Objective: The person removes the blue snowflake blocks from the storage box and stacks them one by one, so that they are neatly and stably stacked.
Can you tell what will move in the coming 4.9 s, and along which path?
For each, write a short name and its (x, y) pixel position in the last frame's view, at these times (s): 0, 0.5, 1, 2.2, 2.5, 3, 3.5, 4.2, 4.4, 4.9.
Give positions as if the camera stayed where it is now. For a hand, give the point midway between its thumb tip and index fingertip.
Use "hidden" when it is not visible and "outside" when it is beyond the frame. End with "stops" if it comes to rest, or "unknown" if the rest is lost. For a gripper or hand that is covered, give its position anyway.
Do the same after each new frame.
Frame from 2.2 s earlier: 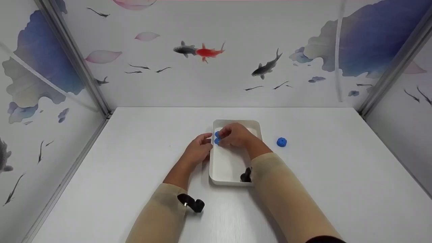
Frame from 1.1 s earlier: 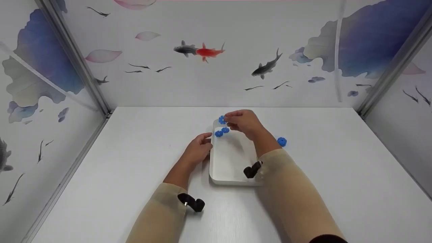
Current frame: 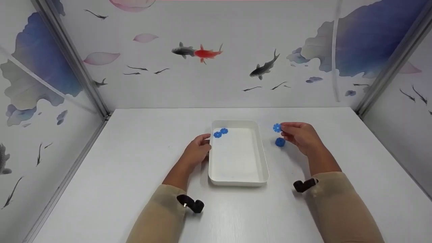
blue snowflake block: (277, 128) (281, 137) (281, 140) hidden hidden hidden (280, 140) stops
right hand: (283, 127) (287, 136) (287, 138) (269, 133) (257, 132) (234, 120) (227, 115) (229, 127) (229, 129) (228, 132)

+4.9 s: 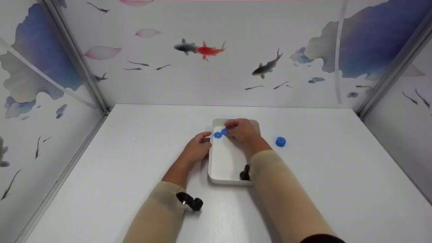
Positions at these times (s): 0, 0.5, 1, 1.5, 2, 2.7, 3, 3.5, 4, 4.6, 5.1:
blue snowflake block: (225, 132) (227, 132) (225, 130) (225, 121) (246, 122) (281, 131) (282, 137) (283, 138) stops
right hand: (229, 130) (230, 132) (231, 128) (231, 119) (252, 120) (286, 129) (287, 135) (288, 136) (287, 137) (289, 135) (273, 128)

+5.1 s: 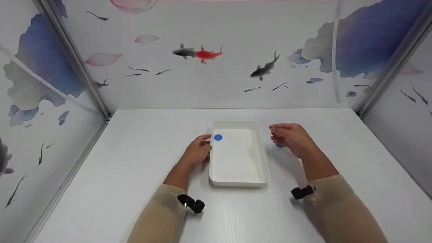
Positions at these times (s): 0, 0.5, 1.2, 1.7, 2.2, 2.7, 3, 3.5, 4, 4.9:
right hand: (272, 129) (249, 117) (228, 113) (224, 127) (222, 135) (222, 138) (222, 138) (222, 138) (222, 139) (224, 130)

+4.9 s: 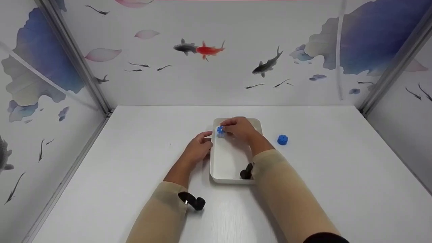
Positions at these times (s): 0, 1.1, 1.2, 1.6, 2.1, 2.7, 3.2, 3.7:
blue snowflake block: (220, 130) (269, 119) (272, 121) (285, 128) (284, 136) stops
right hand: (225, 127) (274, 118) (278, 119) (290, 128) (290, 134) stops

